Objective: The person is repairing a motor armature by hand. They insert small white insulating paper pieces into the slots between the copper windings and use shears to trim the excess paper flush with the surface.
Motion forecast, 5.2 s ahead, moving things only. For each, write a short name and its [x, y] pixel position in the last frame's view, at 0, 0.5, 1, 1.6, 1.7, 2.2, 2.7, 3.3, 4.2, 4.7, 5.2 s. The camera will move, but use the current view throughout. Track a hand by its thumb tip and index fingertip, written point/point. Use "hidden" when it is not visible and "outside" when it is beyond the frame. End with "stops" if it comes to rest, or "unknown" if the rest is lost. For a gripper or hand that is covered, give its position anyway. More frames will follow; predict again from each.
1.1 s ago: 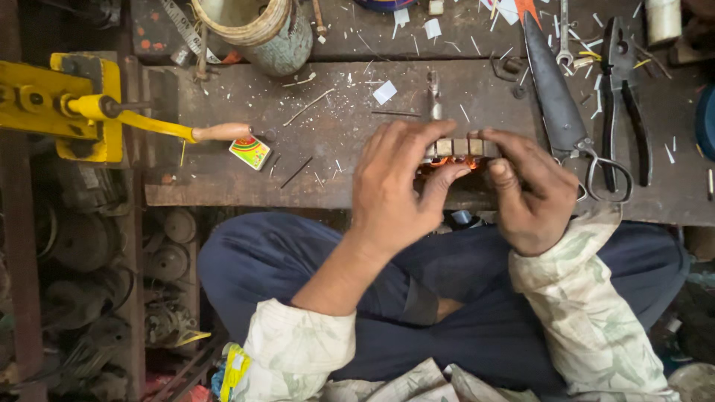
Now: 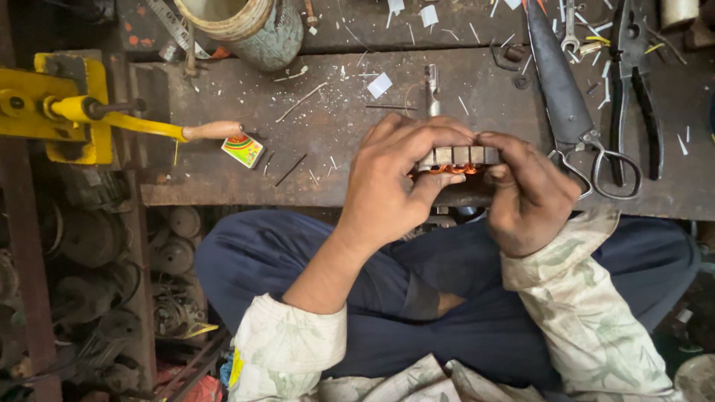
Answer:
round motor armature with copper windings: [456, 159] [453, 157] [456, 157] [455, 165] [455, 168] [458, 169] [461, 169] stops
large dark metal shears: [572, 117] [566, 110] [578, 161] [590, 213] [589, 213] [598, 210] [611, 165] [607, 168] [580, 156] [582, 161] [554, 213]
left hand: [446, 174]/[457, 142] [447, 175]/[457, 141] [453, 176]/[467, 136] [471, 182]/[471, 142] [470, 187]/[473, 148] [467, 189]/[470, 151] [466, 188]/[475, 151] [466, 187]/[475, 150] [464, 192]/[480, 152] [466, 195]/[477, 154] [473, 186]/[477, 146]
right hand: [503, 154]/[491, 131] [544, 129]/[580, 93] [631, 175]/[658, 140] [648, 246]/[644, 237] [640, 234]/[638, 219] [648, 234]/[635, 202] [642, 190]/[642, 146] [654, 203]/[636, 153] [638, 155]/[636, 129] [614, 181]/[609, 121] [609, 235]/[612, 211]

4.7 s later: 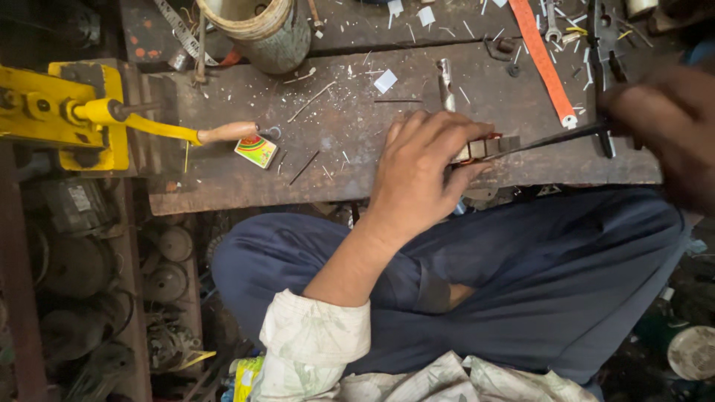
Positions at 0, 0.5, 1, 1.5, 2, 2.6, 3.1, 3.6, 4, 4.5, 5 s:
round motor armature with copper windings: [474, 151] [475, 145] [475, 145] [469, 145] [476, 125] [477, 129] [457, 121] [460, 115] [466, 114] [451, 106] [451, 106]
large dark metal shears: [578, 133] [561, 178] [600, 178] [528, 81] [554, 85] stops
left hand: [477, 171]/[485, 129] [484, 161]/[484, 122] [485, 160]/[487, 123] [484, 165]/[479, 119] [474, 142]/[483, 97] [466, 147]/[493, 99] [455, 123]/[449, 102] [449, 109]/[455, 91] [449, 121]/[435, 79] [269, 170]/[210, 166] [181, 193]/[171, 179]
right hand: [610, 146]/[598, 92] [615, 187]/[615, 163] [638, 169]/[631, 131] [532, 73]/[546, 8] [499, 154]/[513, 142] [500, 144]/[498, 136] [481, 115]/[482, 102] [488, 116]/[486, 91] [508, 150]/[517, 121] [504, 174]/[507, 164] [493, 180]/[497, 168]

